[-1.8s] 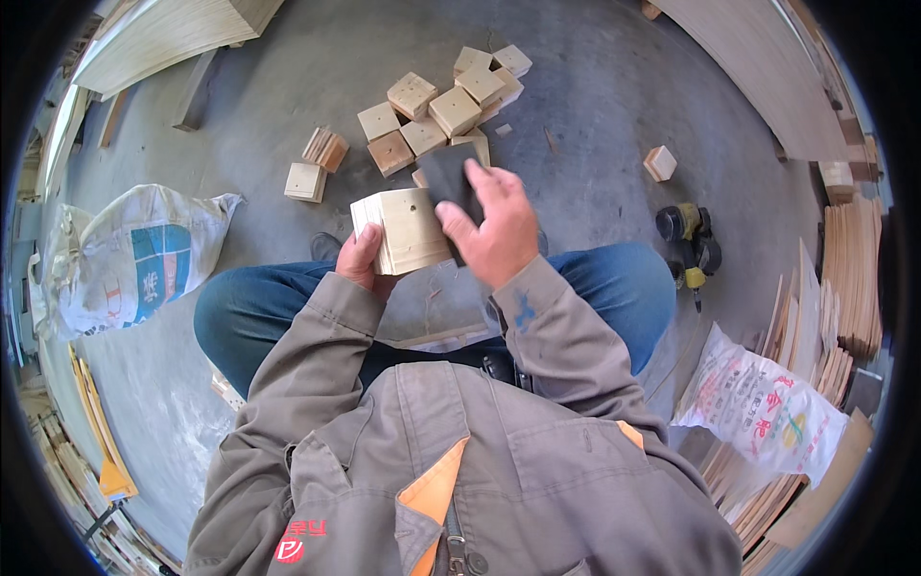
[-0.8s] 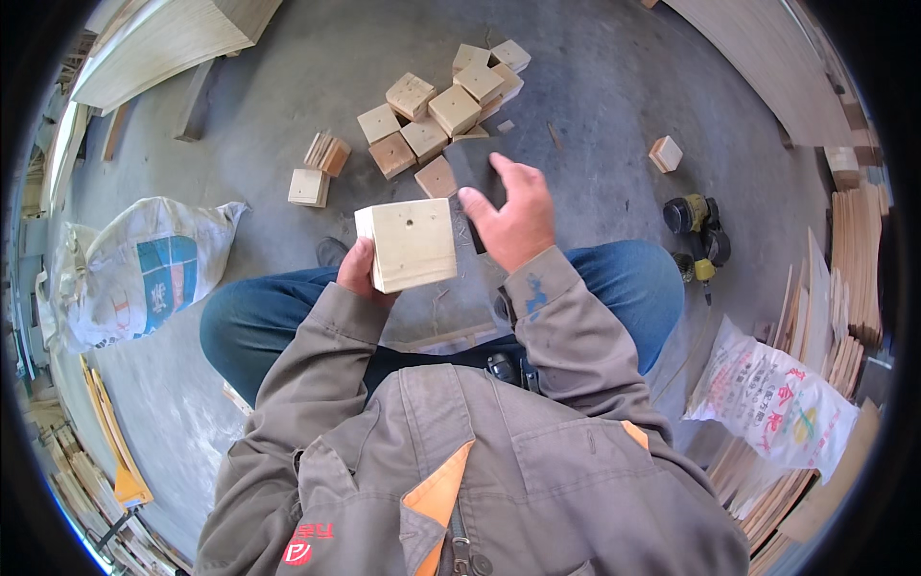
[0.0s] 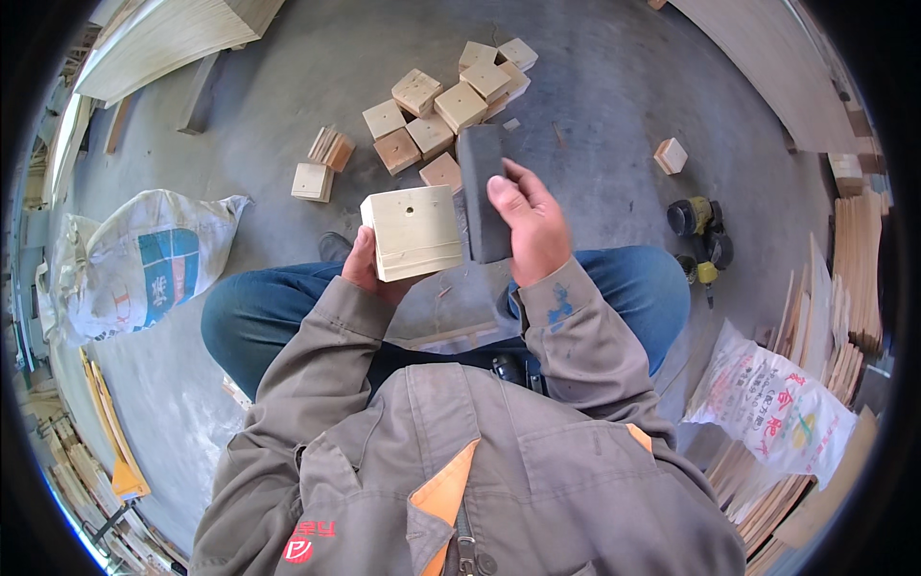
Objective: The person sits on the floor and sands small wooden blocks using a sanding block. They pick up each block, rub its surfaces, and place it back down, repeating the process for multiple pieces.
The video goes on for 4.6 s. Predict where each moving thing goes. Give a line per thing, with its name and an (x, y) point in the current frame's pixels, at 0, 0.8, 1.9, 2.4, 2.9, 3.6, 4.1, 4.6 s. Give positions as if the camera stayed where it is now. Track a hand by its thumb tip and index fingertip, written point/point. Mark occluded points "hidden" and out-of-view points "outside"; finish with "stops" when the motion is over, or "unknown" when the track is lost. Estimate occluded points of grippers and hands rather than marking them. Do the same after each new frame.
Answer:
pale wooden block: (412, 232) (384, 211) (359, 206) (395, 228) (407, 244) (392, 218) (408, 236) (377, 222)
dark sanding block: (485, 194) (456, 235) (461, 231) (484, 203) (470, 215) (460, 232) (457, 222) (440, 243)
left hand: (349, 225)/(406, 205) (340, 215)/(375, 195) (323, 213)/(352, 187) (362, 227)/(382, 202) (368, 222)/(396, 212) (351, 220)/(369, 197) (408, 244)/(410, 218) (371, 226)/(384, 208)
right hand: (491, 181)/(485, 162) (461, 221)/(452, 203) (460, 221)/(458, 202) (490, 190)/(487, 171) (475, 203)/(467, 183) (463, 219)/(454, 200) (459, 210)/(460, 190) (440, 235)/(444, 207)

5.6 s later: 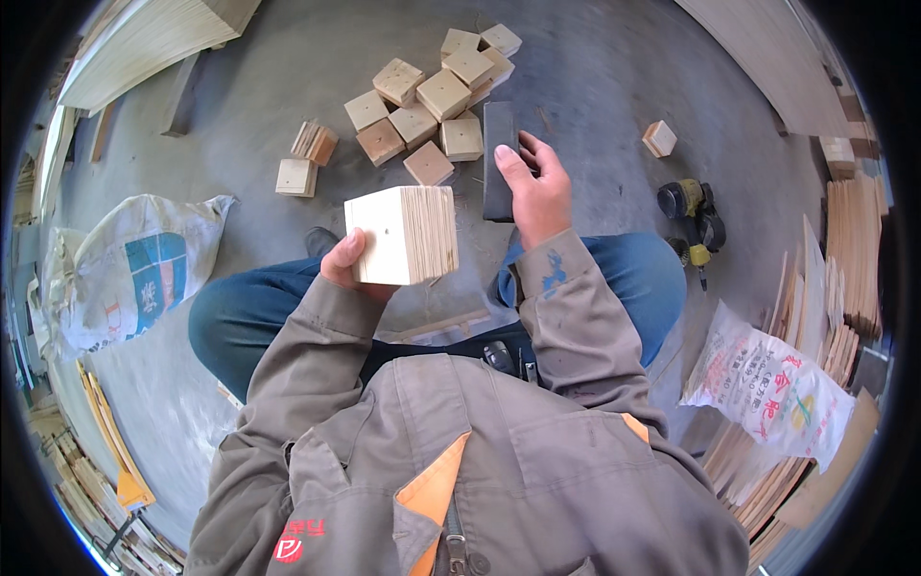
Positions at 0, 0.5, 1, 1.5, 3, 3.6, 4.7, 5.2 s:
pale wooden block: (401, 236) (379, 218) (393, 233) (391, 247) (407, 265) (422, 273) (421, 257) (413, 240)
dark sanding block: (499, 163) (431, 197) (455, 196) (485, 230) (494, 221) (488, 187) (460, 227) (473, 221)
left hand: (356, 233)/(403, 203) (335, 209)/(377, 190) (357, 228)/(389, 199) (391, 268)/(374, 191) (399, 290)/(395, 205) (410, 292)/(408, 213) (423, 285)/(402, 209) (422, 275)/(386, 202)
right hand: (500, 150)/(515, 136) (429, 211)/(444, 159) (453, 202)/(474, 157) (488, 228)/(498, 187) (495, 223)/(499, 187) (491, 189)/(499, 157) (461, 230)/(465, 196) (470, 224)/(480, 189)

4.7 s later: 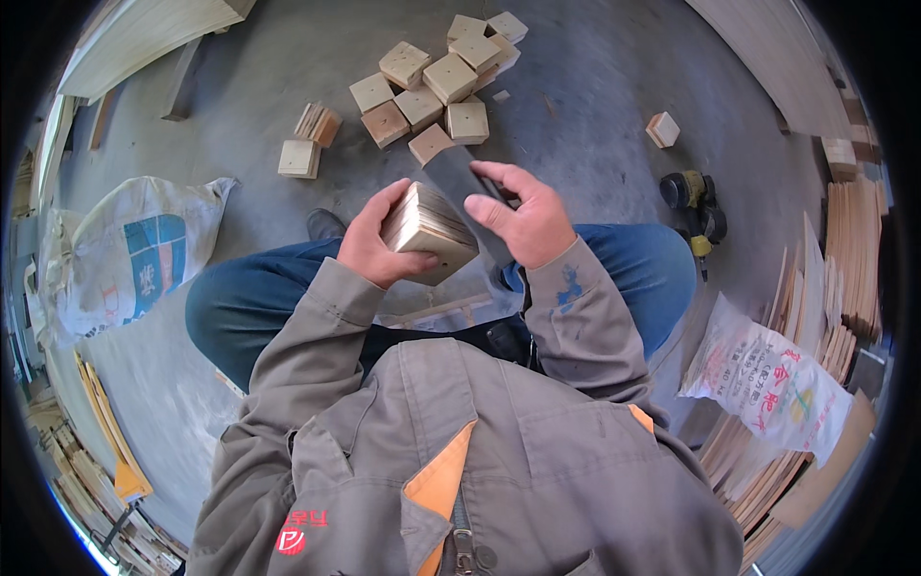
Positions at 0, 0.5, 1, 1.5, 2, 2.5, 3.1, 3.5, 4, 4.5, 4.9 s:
pale wooden block: (429, 233) (408, 217) (394, 213) (398, 228) (403, 226) (383, 202) (369, 198) (336, 186) (266, 188) (277, 159) (287, 143)
dark sanding block: (469, 202) (482, 197) (472, 203) (449, 201) (483, 186) (462, 199) (477, 185) (483, 177) (606, 112) (609, 129) (592, 131)
left hand: (431, 261)/(410, 186) (430, 251)/(394, 178) (425, 245)/(389, 179) (428, 250)/(407, 190) (431, 244)/(396, 188) (380, 195)/(380, 193) (353, 181)/(368, 187) (327, 181)/(339, 185) (263, 190)/(268, 198) (266, 183)/(271, 189) (275, 173)/(277, 175)
right hand: (471, 204)/(474, 172) (479, 200)/(489, 166) (469, 205)/(479, 173) (447, 193)/(456, 165) (485, 172)/(491, 155) (474, 181)/(467, 170) (489, 166)/(483, 157) (495, 164)/(494, 150) (628, 97)/(612, 81) (631, 116)/(616, 106) (610, 116)/(603, 108)

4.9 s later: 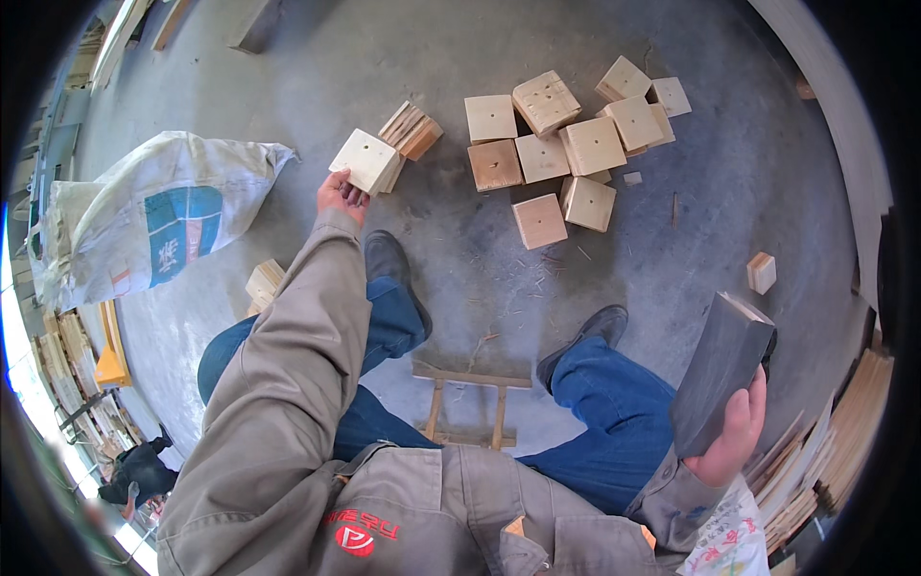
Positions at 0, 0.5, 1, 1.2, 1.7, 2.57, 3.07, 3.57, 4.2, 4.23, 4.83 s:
pale wooden block: (366, 161) (367, 161) (367, 161) (367, 161) (347, 159) (277, 252) (243, 384) stops
dark sanding block: (722, 374) (721, 379) (731, 404) (732, 406) (722, 386) (673, 339) (662, 340) (668, 357) (679, 374) (680, 378) (672, 380)
wooden block with brown stripe: (391, 173) (391, 173) (391, 173) (391, 173) (391, 173) (391, 173) (391, 173) (391, 173) (395, 184) (400, 189) (496, 245)
left hand: (344, 170)/(346, 167) (351, 193)/(357, 201) (493, 230)/(472, 186) (426, 184)/(390, 131) (341, 171)/(327, 115) (287, 277)/(280, 238) (293, 248)/(276, 204) (354, 177)/(327, 127) (395, 191)/(379, 195) (399, 192)/(385, 201) (455, 232)/(479, 246)
right hand: (748, 389)/(746, 343) (742, 399)/(748, 351) (746, 432)/(753, 380) (746, 435)/(757, 388) (744, 412)/(750, 362) (685, 337)/(703, 298) (670, 343)/(697, 298) (677, 380)/(712, 322) (683, 408)/(725, 345) (682, 411)/(725, 347) (671, 395)/(716, 349)

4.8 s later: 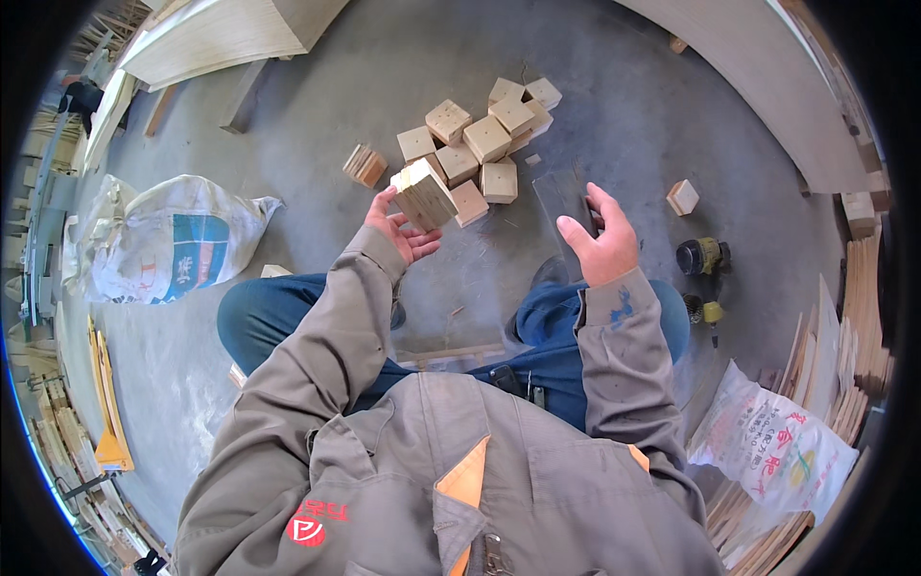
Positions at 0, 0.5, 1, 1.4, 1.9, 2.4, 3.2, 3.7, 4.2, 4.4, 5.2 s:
dark sanding block: (566, 219) (536, 230) (508, 248) (506, 249) (516, 235) stops
wooden block with brown stripe: (423, 194) (384, 223) (410, 227) (421, 225) (449, 225) (466, 235) (465, 246) (460, 246) (462, 246) (468, 248) (461, 232)
left hand: (394, 186)/(419, 213) (345, 232)/(409, 238) (372, 238)/(435, 245) (385, 234)/(441, 241) (428, 248)/(449, 240) (462, 287)/(447, 226) (475, 287)/(429, 221) (476, 284)/(430, 224) (473, 284)/(429, 227) (473, 280)/(430, 227) (463, 281)/(438, 223)
right hand: (566, 222)/(591, 189) (537, 231)/(556, 202) (509, 240)/(523, 219) (508, 239)/(521, 221) (520, 225)/(528, 213) (516, 229)/(521, 215) (515, 230)/(516, 211) (515, 231)/(517, 213) (513, 232)/(514, 213) (513, 234)/(514, 215) (523, 228)/(518, 214)

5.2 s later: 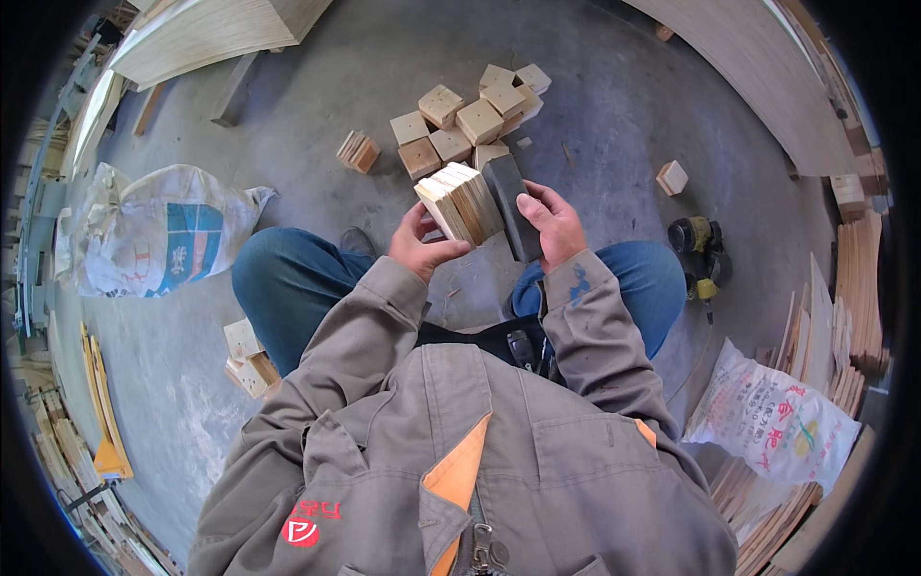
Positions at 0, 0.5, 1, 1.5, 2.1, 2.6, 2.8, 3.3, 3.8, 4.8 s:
dark sanding block: (512, 207) (515, 209) (517, 210) (502, 212) (508, 213) (474, 222) (462, 229) (429, 241) (404, 239) (419, 234)
wooden block with brown stripe: (459, 204) (466, 206) (464, 207) (448, 207) (445, 206) (440, 197) (432, 194) (408, 201) (397, 204) (407, 205)
left hand: (464, 249)/(436, 196) (457, 237)/(451, 209) (431, 204)/(442, 206) (413, 196)/(446, 192) (415, 192)/(439, 194) (421, 205)/(443, 199) (407, 202)/(431, 194) (383, 206)/(425, 195) (375, 213)/(418, 197) (382, 212)/(417, 200)
right hand: (521, 196)/(515, 185) (526, 197)/(516, 187) (527, 197)/(516, 186) (515, 197)/(502, 189) (513, 201)/(515, 185) (473, 243)/(488, 197) (458, 257)/(476, 203) (423, 269)/(435, 218) (406, 270)/(409, 219) (418, 263)/(422, 215)

